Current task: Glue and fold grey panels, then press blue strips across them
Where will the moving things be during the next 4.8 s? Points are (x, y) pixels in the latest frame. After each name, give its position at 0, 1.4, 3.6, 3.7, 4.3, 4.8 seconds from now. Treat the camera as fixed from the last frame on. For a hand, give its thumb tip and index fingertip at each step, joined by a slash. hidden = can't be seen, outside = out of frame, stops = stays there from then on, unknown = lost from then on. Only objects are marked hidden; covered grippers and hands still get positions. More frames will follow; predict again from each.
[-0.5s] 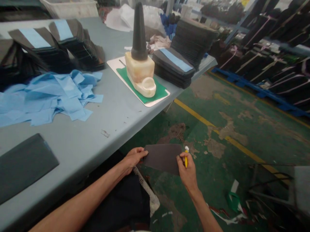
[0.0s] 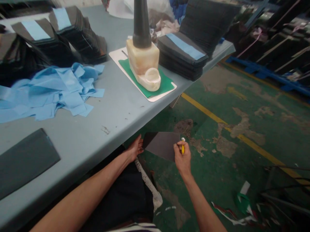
yellow-handled glue brush: (183, 147) hidden hidden hidden outside hidden
left hand: (145, 137)/(145, 138) (140, 173)/(144, 172) unknown

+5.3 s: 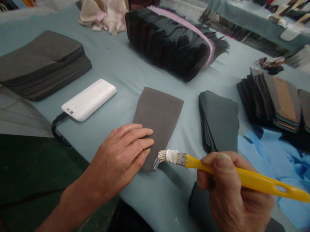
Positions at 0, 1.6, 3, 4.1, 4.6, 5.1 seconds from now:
yellow-handled glue brush: (232, 175) (236, 170) (234, 108) (230, 88) (227, 88) (230, 91)
left hand: (146, 147)/(154, 143) (141, 149)/(154, 143) (136, 150)/(148, 144) unknown
right hand: (213, 148)/(201, 165) (222, 143)/(202, 163) (226, 86)/(213, 113) (224, 74)/(212, 92) (222, 72)/(210, 90) (226, 75)/(212, 93)

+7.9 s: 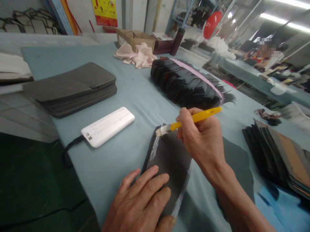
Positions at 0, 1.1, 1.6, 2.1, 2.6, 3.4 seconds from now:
yellow-handled glue brush: (189, 121) outside (209, 184) (215, 218) (219, 231) (211, 224)
left hand: (167, 208)/(169, 193) (167, 144)/(183, 148) (177, 150)/(184, 163) (176, 147)/(189, 159) stops
right hand: (179, 108)/(176, 125) (258, 196)/(240, 212) (193, 159)/(181, 178) (188, 178)/(180, 200) (192, 191)/(184, 210) (185, 190)/(178, 218)

